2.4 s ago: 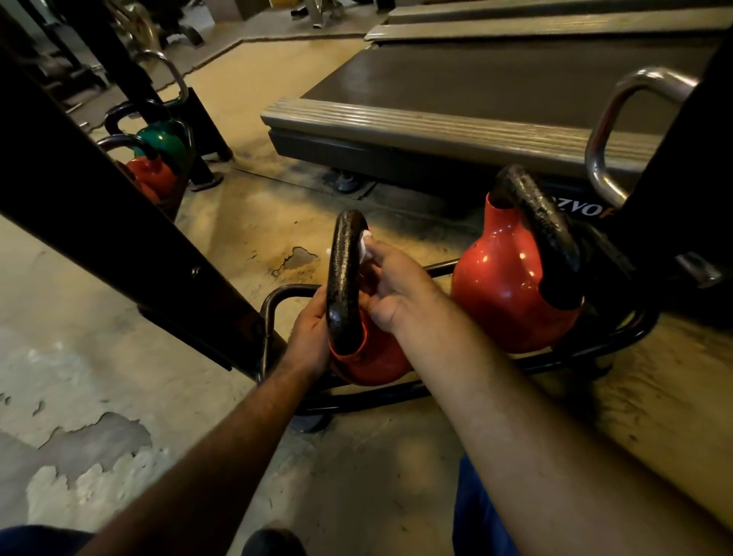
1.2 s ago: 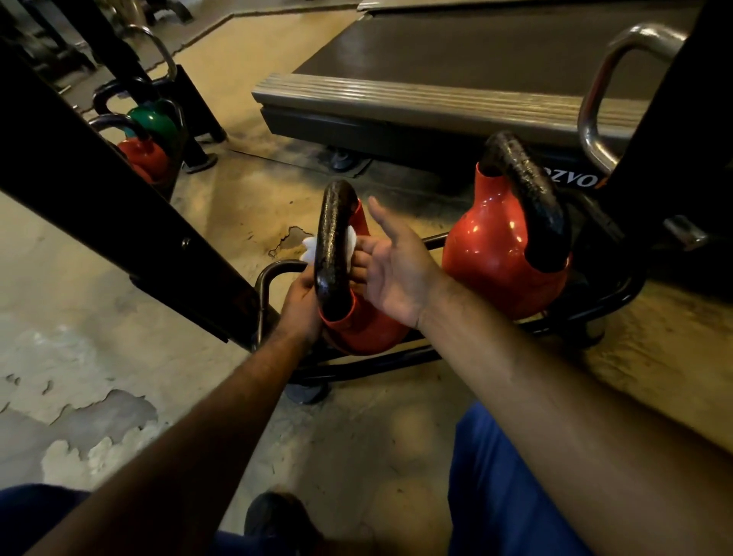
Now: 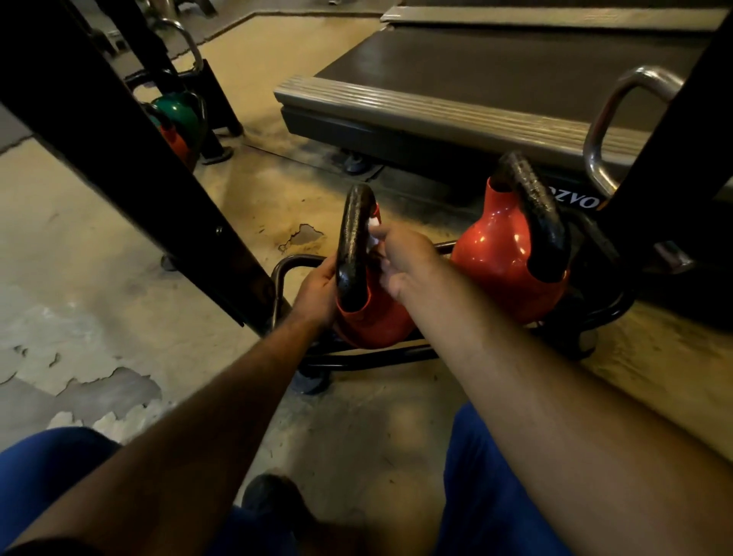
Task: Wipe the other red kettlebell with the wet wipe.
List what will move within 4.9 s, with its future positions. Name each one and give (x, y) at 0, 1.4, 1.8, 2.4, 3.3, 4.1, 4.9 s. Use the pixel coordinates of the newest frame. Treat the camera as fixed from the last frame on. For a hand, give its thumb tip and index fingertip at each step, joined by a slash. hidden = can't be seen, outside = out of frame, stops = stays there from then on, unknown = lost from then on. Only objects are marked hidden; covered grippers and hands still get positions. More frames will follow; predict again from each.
white wet wipe: (373, 232) (520, 218) (518, 213) (516, 242) (502, 210) (478, 177) (475, 174)
left hand: (351, 266)/(361, 266) (500, 250)/(497, 220) stops
right hand: (363, 234)/(359, 235) (527, 246)/(515, 224) (542, 237)/(523, 217) (548, 266)/(519, 239) (512, 233)/(512, 226) (468, 181)/(493, 188) (478, 180)/(482, 192)

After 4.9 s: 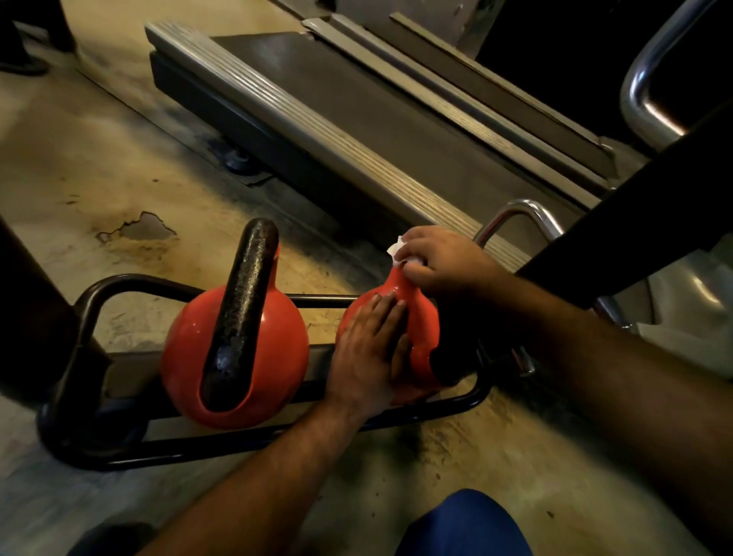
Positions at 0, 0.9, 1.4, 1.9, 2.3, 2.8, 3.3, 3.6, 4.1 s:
white wet wipe: (399, 250) (460, 335) (464, 344) (463, 296) (460, 264) (452, 240) (464, 246) (467, 250) (458, 266)
right hand: (406, 263)/(396, 266) (458, 392)/(460, 332) (436, 410)/(469, 347) (458, 332)/(453, 284) (466, 303)/(446, 258) (461, 278)/(443, 239) (469, 276)/(447, 239) (465, 279)/(447, 243) (470, 292)/(444, 253)

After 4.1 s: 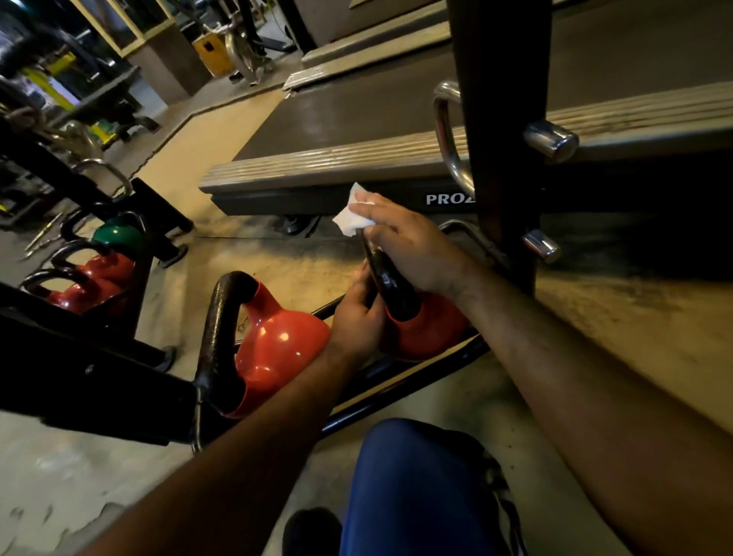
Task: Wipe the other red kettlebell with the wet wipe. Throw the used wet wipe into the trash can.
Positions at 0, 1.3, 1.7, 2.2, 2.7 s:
white wet wipe: (354, 213) (409, 279) (402, 282) (411, 276) (480, 389)
left hand: (392, 284)/(381, 267) (392, 279)/(383, 255) (392, 279)/(385, 254) (390, 282)/(380, 258) (380, 370)/(385, 374)
right hand: (366, 230)/(349, 208) (396, 352)/(409, 267) (373, 340)/(394, 264) (400, 291)/(409, 268) (512, 376)/(496, 384)

